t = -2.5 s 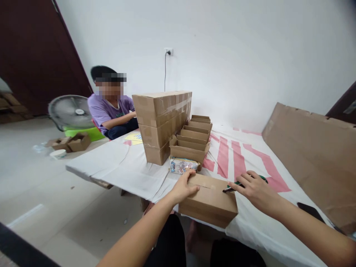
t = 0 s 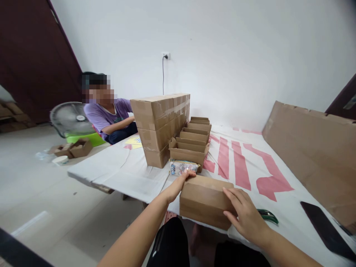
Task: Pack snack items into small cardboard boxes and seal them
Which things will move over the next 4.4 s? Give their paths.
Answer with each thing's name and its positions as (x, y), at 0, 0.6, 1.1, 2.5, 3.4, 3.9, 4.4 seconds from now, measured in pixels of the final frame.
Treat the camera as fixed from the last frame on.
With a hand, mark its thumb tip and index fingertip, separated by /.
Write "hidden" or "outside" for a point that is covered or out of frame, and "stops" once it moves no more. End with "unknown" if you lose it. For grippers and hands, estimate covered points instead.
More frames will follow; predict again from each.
small cardboard box: (206, 200) (207, 201) (208, 203) (207, 204) (210, 201) (211, 201) (212, 205)
left hand: (187, 169)/(198, 176) (194, 191)/(198, 177) (194, 185)/(198, 177) (193, 188)/(198, 178) (194, 186)/(198, 177) (193, 176)/(195, 170) (196, 199)/(198, 203)
right hand: (228, 208)/(222, 190) (225, 218)/(225, 224) (222, 193)/(214, 190) (219, 189)/(216, 193) outside (270, 260)/(264, 262) (225, 200)/(219, 203)

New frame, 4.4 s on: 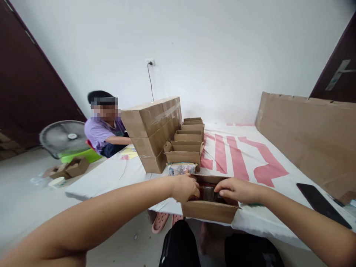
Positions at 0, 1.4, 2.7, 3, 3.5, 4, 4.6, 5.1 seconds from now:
red snack packet: (209, 194) (209, 194) (207, 190) (210, 164) (209, 138) (201, 137) (212, 141) (268, 175)
left hand: (195, 198)/(196, 201) (185, 215)/(196, 176) (192, 213)/(200, 179) (201, 164)/(198, 142) (203, 138)/(200, 134) (198, 135)/(194, 134) (207, 142)/(205, 137) (174, 166)/(176, 160)
right hand: (221, 194)/(216, 197) (236, 228)/(218, 178) (217, 181)/(215, 184) (224, 152)/(219, 154) (225, 129)/(230, 121) (216, 137)/(218, 134) (214, 141)/(215, 139) (280, 179)/(271, 174)

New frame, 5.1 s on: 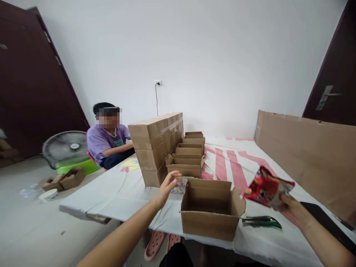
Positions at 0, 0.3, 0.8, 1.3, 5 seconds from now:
small cardboard box: (210, 210) (211, 210) (187, 197) (181, 188) (181, 185)
red snack packet: (268, 190) (258, 245) (202, 224) (186, 216) (187, 214)
left hand: (176, 178)/(178, 172) (181, 241)/(183, 201) (173, 213)/(170, 201) (170, 207)/(165, 197) (167, 206)/(163, 194)
right hand: (280, 194)/(272, 189) (275, 254)/(253, 233) (209, 230)/(205, 218) (191, 223)/(199, 209) (205, 200)/(202, 192)

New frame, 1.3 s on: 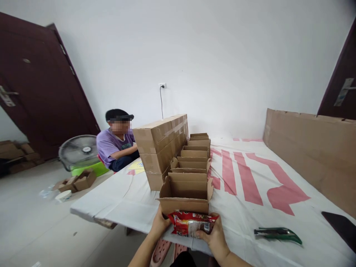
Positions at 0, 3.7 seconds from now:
right hand: (197, 232)/(206, 216) (212, 207)/(208, 198)

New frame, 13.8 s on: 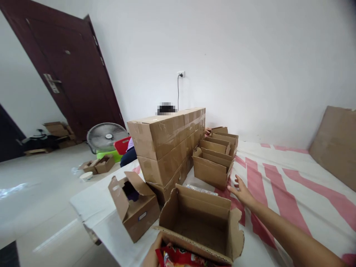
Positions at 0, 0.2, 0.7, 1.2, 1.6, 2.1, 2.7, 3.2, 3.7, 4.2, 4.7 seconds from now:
small cardboard box: (199, 225) (200, 222) (204, 199) (202, 195) (200, 192) stops
red snack packet: (184, 258) (193, 258) (194, 255) (195, 260) (195, 260) (195, 258) outside (183, 220) (186, 217) (191, 232) (205, 249)
small cardboard box with white label: (135, 206) (135, 206) (135, 206) (135, 206) (135, 206) (139, 207) (137, 210) (138, 217) (134, 229) (131, 242) outside
left hand: (173, 240)/(173, 233) (172, 244)/(175, 231) (166, 241)/(167, 227) (166, 242)/(174, 240) (130, 239)/(132, 229) (138, 192)/(140, 184) (138, 197)/(141, 186) (141, 204)/(144, 193) unknown
right hand: (229, 185)/(235, 172) (245, 260)/(228, 204) (225, 224)/(227, 188) unknown

